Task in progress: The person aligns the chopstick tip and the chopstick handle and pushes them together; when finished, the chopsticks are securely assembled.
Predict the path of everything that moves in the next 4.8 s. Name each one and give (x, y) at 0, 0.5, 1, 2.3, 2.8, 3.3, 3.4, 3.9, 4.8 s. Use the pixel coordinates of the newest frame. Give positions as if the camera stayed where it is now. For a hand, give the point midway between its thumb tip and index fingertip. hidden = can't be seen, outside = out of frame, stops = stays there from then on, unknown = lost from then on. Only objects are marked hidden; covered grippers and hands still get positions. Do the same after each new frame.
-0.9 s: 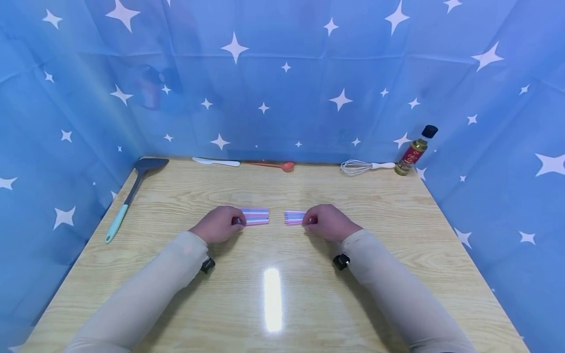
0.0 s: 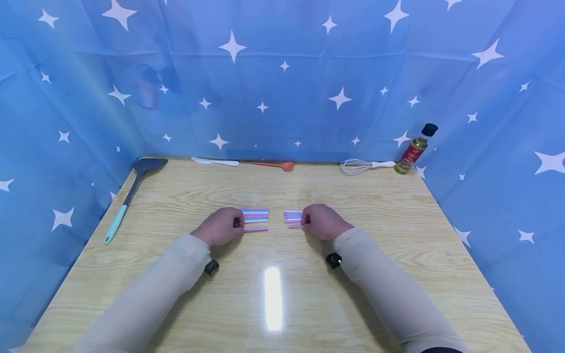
pink chopstick handle: (253, 230) (254, 218) (257, 208) (266, 219) stops
pink chopstick tip: (298, 227) (298, 222) (298, 211) (299, 217) stops
left hand: (248, 231) (250, 220) (252, 212) (260, 219) (261, 220) (261, 217) (261, 216) (260, 217) (261, 221)
right hand: (311, 227) (310, 223) (308, 213) (302, 219) stops

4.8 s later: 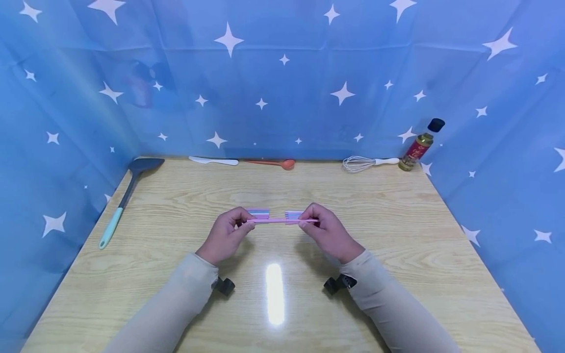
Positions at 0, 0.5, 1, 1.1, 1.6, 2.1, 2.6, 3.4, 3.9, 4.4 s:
pink chopstick handle: (265, 222) (262, 221) (246, 207) (239, 203) (220, 200) (215, 204) (219, 207) stops
pink chopstick tip: (301, 222) (299, 220) (280, 203) (273, 198) (249, 194) stops
left hand: (261, 224) (261, 223) (244, 209) (236, 205) (219, 202) (215, 207) (235, 210) (249, 224) (244, 219) (243, 210)
right hand: (307, 222) (303, 221) (311, 212) (312, 211) (312, 213) (311, 214) (314, 219) stops

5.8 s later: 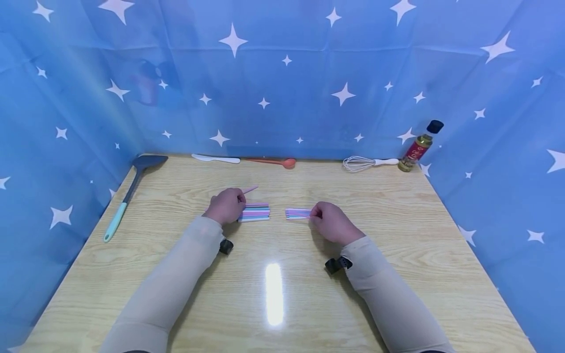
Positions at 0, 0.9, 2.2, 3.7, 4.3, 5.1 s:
pink chopstick handle: (254, 205) (265, 205) (265, 203) (269, 205) (268, 206) (217, 190)
pink chopstick tip: (300, 211) (295, 203) (296, 203) (302, 204) (302, 206) (246, 182)
left hand: (252, 204) (259, 207) (259, 205) (264, 207) (264, 208) (214, 193)
right hand: (319, 219) (315, 204) (312, 204) (311, 205) (311, 207) (312, 203)

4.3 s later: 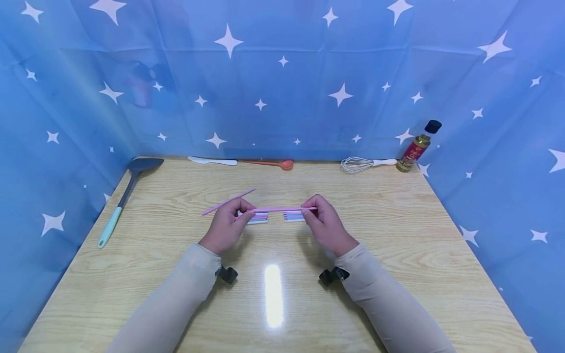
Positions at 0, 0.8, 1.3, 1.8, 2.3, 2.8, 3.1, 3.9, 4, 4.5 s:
pink chopstick handle: (266, 210) (213, 194) (217, 202) stops
pink chopstick tip: (300, 209) (243, 184) (243, 191) stops
left hand: (261, 211) (211, 196) (212, 204) (239, 213) (250, 224) (247, 228) (246, 230) (255, 226) stops
right hand: (309, 210) (310, 205) (309, 207) (311, 221) (311, 225) (311, 226) (313, 228) (308, 227) stops

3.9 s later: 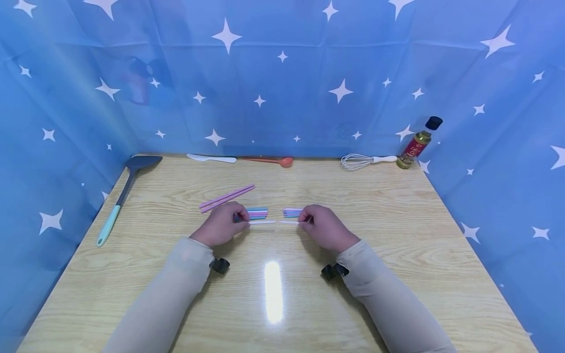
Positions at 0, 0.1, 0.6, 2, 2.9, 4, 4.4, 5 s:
white chopstick handle: (260, 222) (262, 222) (262, 221) (264, 210) (264, 211) (211, 192) (212, 195) (215, 199)
white chopstick tip: (290, 223) (288, 223) (289, 220) (298, 209) (298, 210) (236, 185) (238, 186) (240, 189)
left hand: (255, 224) (255, 224) (256, 223) (259, 212) (257, 212) (205, 198) (205, 200) (208, 204)
right hand: (308, 225) (307, 225) (307, 223) (306, 210) stops

